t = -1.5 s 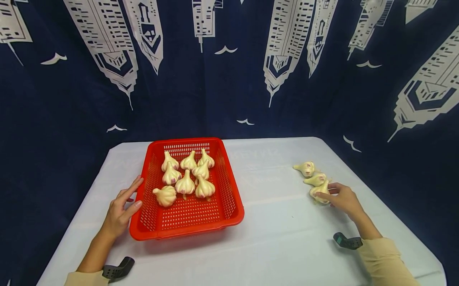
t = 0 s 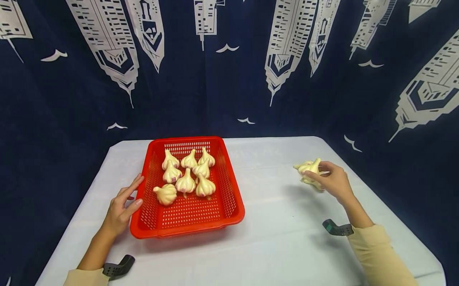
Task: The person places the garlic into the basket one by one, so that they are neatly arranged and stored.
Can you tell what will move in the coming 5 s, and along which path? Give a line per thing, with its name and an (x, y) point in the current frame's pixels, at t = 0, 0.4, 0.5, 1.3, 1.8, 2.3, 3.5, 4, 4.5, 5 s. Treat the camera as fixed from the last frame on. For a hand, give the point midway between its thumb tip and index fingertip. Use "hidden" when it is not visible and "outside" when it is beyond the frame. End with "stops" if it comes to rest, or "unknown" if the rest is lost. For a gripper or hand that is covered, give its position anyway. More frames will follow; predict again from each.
white garlic bulb: (310, 171) (297, 165) (295, 164) (271, 157) (255, 153) (240, 152) (207, 154) (192, 158) (180, 167) (172, 186)
right hand: (317, 168) (304, 162) (301, 161) (277, 154) (260, 152) (246, 151) (213, 155) (198, 160) (187, 169) (180, 186)

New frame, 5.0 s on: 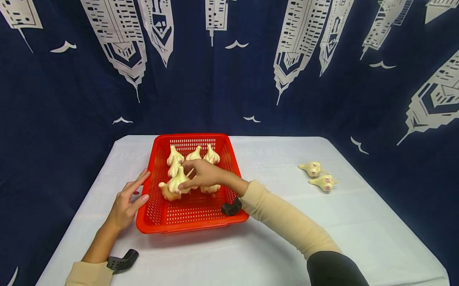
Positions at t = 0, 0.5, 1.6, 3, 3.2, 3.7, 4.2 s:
white garlic bulb: (179, 183) (179, 195) (179, 204) (184, 202) stops
right hand: (187, 183) (185, 192) (187, 202) (212, 165) (221, 161) (242, 158) (265, 159)

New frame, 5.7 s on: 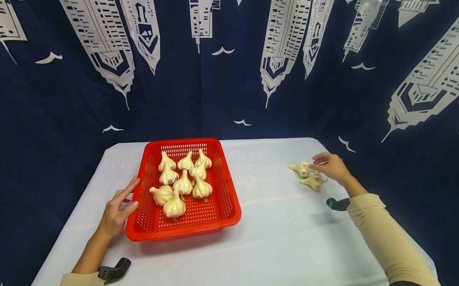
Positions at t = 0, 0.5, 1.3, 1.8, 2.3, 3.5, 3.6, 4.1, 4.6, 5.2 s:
white garlic bulb: (314, 181) (314, 181) (318, 180) (312, 172) (292, 162) (242, 157) (237, 158) (218, 156) (212, 163) (201, 165)
right hand: (315, 164) (316, 172) (321, 181) (314, 173) (296, 161) (248, 156) (244, 156) (226, 151) (213, 161) (203, 164)

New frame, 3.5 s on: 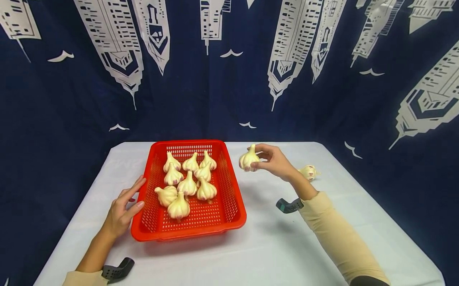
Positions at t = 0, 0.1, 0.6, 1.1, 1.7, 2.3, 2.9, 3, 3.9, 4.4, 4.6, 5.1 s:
white garlic bulb: (250, 160) (245, 160) (226, 158) (219, 165) (208, 167) (200, 173) (197, 187) (197, 191) (200, 205) (202, 210) (201, 209) (198, 209)
right hand: (254, 158) (251, 158) (233, 154) (219, 163) (209, 166) (205, 172) (203, 184) (202, 188) (205, 202) (207, 208) (206, 207) (204, 206)

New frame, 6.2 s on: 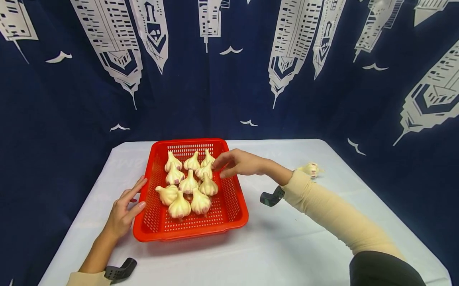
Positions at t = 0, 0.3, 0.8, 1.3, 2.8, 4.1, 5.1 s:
white garlic bulb: (311, 170) (311, 170) (311, 170) (311, 170) (309, 169) (278, 153) (248, 155)
right hand: (222, 173) (242, 160) (280, 148) (305, 150) (314, 169) (281, 153) (252, 155)

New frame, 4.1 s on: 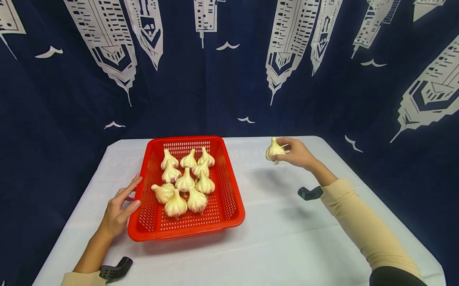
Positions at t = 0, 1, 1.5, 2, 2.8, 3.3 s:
white garlic bulb: (275, 151) (245, 154) (229, 159) (212, 168) (205, 193) (209, 197)
right hand: (278, 151) (249, 153) (231, 160) (214, 168) (212, 193) (217, 197)

